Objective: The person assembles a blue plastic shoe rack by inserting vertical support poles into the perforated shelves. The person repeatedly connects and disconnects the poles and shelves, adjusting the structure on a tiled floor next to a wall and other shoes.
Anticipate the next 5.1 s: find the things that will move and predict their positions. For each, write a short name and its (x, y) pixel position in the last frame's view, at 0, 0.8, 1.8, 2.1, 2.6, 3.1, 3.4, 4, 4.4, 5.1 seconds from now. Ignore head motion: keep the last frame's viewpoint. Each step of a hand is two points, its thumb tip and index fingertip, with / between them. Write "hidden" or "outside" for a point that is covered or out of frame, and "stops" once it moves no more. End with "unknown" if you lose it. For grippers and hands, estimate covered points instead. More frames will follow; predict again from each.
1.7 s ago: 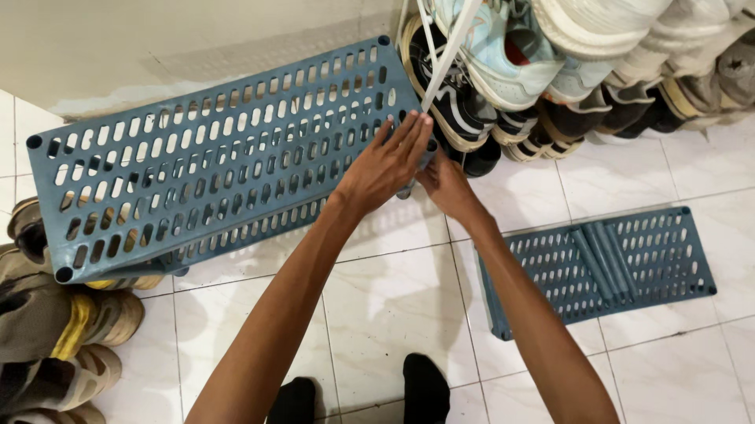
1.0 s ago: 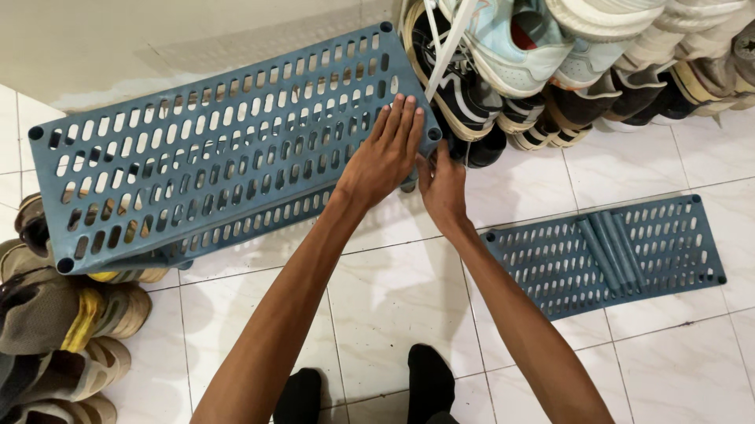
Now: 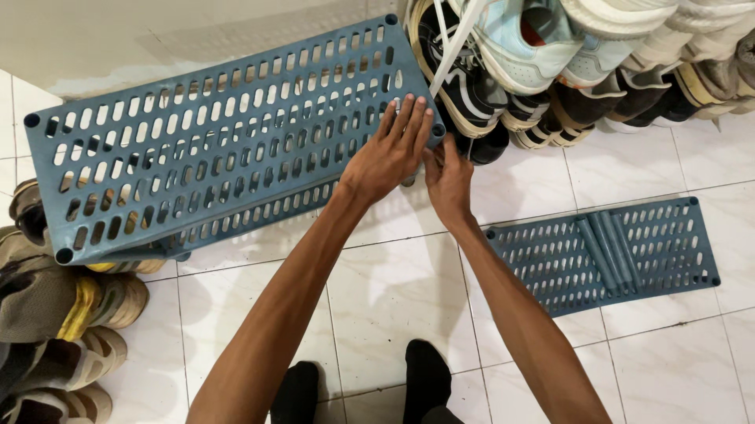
blue plastic support pole: (427, 153) (426, 153) (427, 149) (427, 148) (426, 146) (425, 145) (424, 143) (428, 139) (424, 136) (422, 134)
left hand: (413, 147)/(424, 109) (411, 144)/(425, 109) (409, 143)/(424, 107) (407, 142)/(424, 107) (416, 142)/(424, 104) (408, 140)/(422, 104) (409, 141)/(421, 103) (411, 136)/(422, 100) (406, 137)/(418, 98) (400, 137)/(416, 99)
right hand: (425, 150)/(433, 138) (426, 151)/(430, 132) (426, 146)/(432, 131) (421, 143)/(432, 139) (426, 143)/(431, 133) (423, 142)/(430, 129) (421, 142)/(420, 124) (420, 138)/(430, 127) (421, 138)/(418, 112) (416, 138)/(420, 113)

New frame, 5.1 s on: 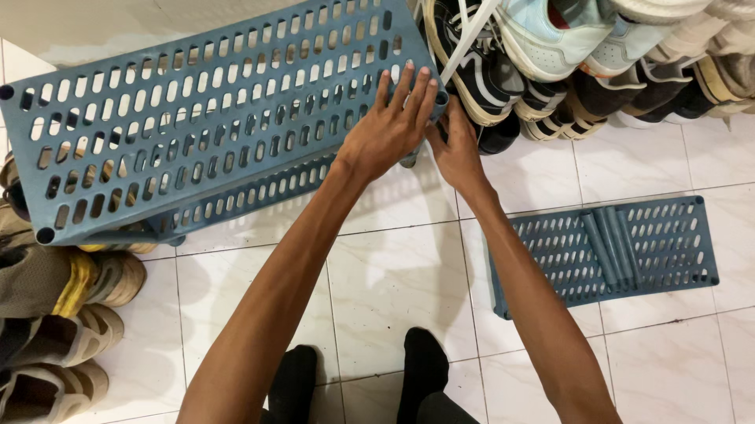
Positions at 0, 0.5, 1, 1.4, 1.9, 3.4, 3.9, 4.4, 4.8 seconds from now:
blue plastic support pole: (433, 119) (431, 124) (429, 122) (431, 120) (430, 120) (422, 137) (430, 145) stops
left hand: (409, 121)/(429, 82) (413, 123)/(428, 85) (402, 124)/(427, 82) (413, 123)/(428, 79) (414, 124)/(428, 79) (401, 122)/(428, 83) (322, 159)/(317, 111) (111, 237)/(56, 195) (29, 259)/outside
right hand: (426, 123)/(431, 97) (427, 127)/(435, 112) (424, 127)/(427, 96) (424, 125)/(433, 105) (421, 123)/(433, 105) (422, 133)/(433, 120) (345, 155)/(354, 152) (160, 260)/(178, 250) (107, 320)/(124, 305)

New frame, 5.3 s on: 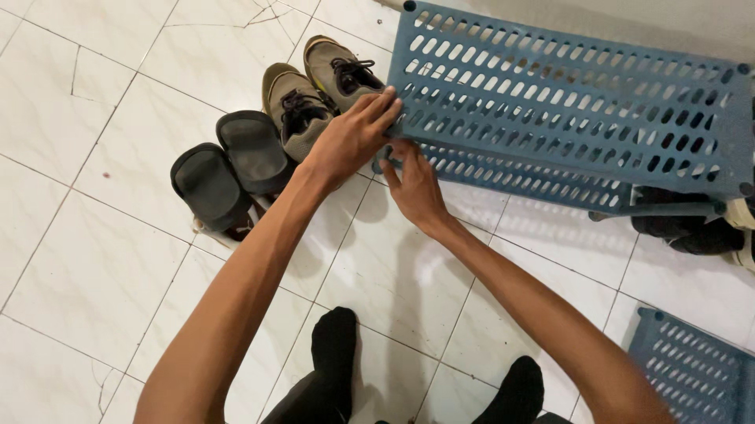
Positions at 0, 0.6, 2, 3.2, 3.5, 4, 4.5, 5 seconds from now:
blue plastic support pole: (390, 147) hidden hidden (385, 124) (384, 121) (390, 123) stops
left hand: (386, 143)/(397, 102) (381, 125)/(399, 89) (403, 116)/(397, 111) (400, 121)/(389, 109) (399, 106)/(396, 98) (397, 116)/(396, 118) (399, 111)/(391, 96) (394, 115)/(398, 107)
right hand: (380, 162)/(391, 148) (383, 133)/(387, 134) (378, 114)/(376, 96) (397, 117)/(374, 85) (403, 120)/(378, 85) (409, 119)/(378, 85) stops

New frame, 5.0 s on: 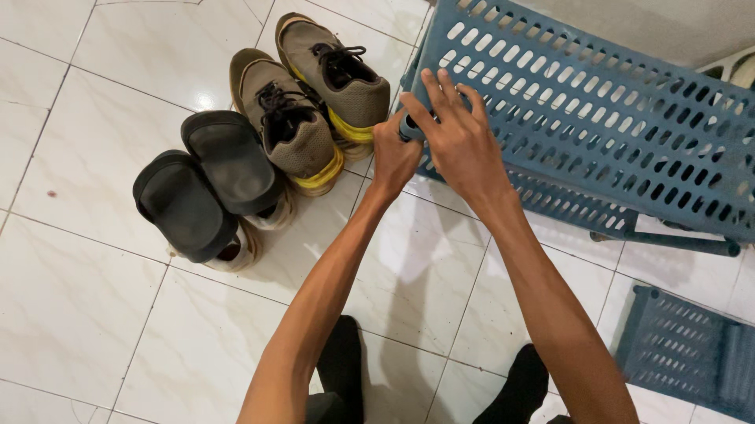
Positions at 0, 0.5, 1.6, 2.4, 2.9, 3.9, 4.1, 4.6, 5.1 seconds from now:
blue plastic support pole: (407, 130) (406, 131) (400, 145) (402, 149) (399, 164) (395, 162) (396, 164) stops
left hand: (417, 130)/(422, 120) (419, 134)/(411, 113) (421, 133)/(403, 126) (408, 155)/(394, 130) (396, 174)/(392, 145) (389, 171)/(388, 166) (390, 171)/(388, 167) (390, 173)/(390, 163) (385, 177)/(390, 161)
right hand: (438, 132)/(407, 96) (437, 133)/(407, 93) (432, 124)/(411, 81) (435, 132)/(420, 88) (401, 177)/(419, 155) (389, 167)/(398, 151) (390, 166)/(398, 148) (392, 161)/(403, 149) (396, 156)/(413, 151)

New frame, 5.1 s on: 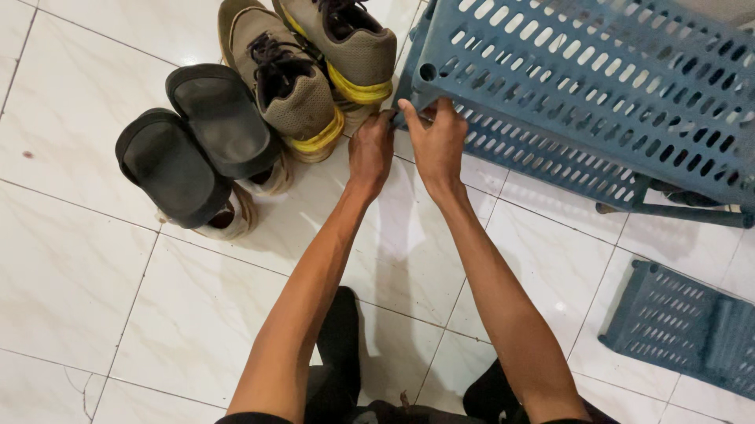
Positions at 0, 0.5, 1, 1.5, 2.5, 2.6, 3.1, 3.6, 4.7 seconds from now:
blue plastic support pole: (692, 213) (692, 213) (692, 213) (692, 213) (692, 213) (692, 213) (692, 213) (692, 213) (709, 203)
blue plastic support pole: (413, 108) (433, 136) (505, 156) (627, 218) (719, 283) (717, 282) outside outside outside
left hand: (390, 130)/(395, 112) (394, 141)/(402, 117) (461, 160)/(477, 141) (574, 210)/(592, 197) (677, 269)/(694, 259) (678, 269)/(697, 261) (695, 270)/(712, 263) (703, 251)/(720, 245) (620, 208)/(656, 193)
right hand: (404, 103)/(422, 98) (416, 129)/(435, 122) (490, 158)/(514, 139) (614, 224)/(635, 209) (708, 294)/(727, 287) (708, 295)/(726, 287) (728, 297)/(741, 292) (746, 267)/(750, 265) (692, 202)/(702, 196)

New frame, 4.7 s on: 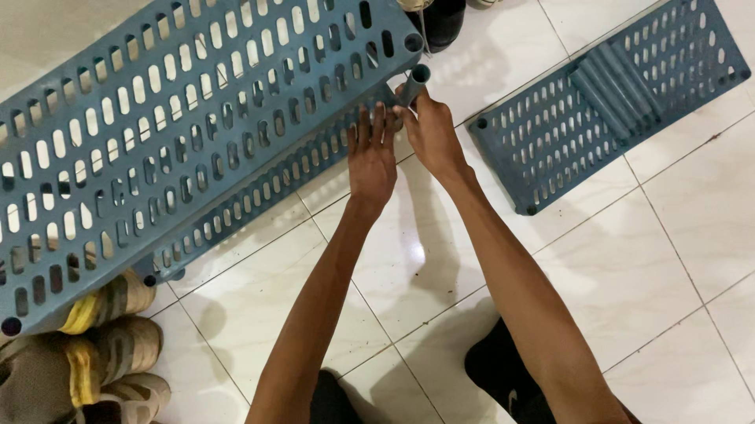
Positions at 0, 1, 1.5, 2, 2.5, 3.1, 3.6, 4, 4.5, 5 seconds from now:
blue plastic support pole: (410, 91) (403, 98) (403, 97) (403, 98) (406, 94) (415, 94) (455, 92) (501, 111) (531, 121) (568, 113)
left hand: (381, 147)/(387, 110) (380, 154)/(385, 115) (378, 158)/(384, 118) (376, 157)/(384, 115) (379, 153)/(384, 112) (380, 154)/(385, 111) (384, 154)/(383, 112) (445, 154)/(454, 117) (467, 152)/(477, 123) (439, 154)/(444, 121)
right hand: (397, 106)/(401, 89) (398, 114)/(403, 96) (393, 113)/(397, 99) (390, 112)/(396, 91) (391, 108)/(401, 97) (394, 106)/(407, 98) (424, 104)/(454, 78) (501, 129)/(513, 108) (533, 134)/(542, 122) (487, 133)/(489, 127)

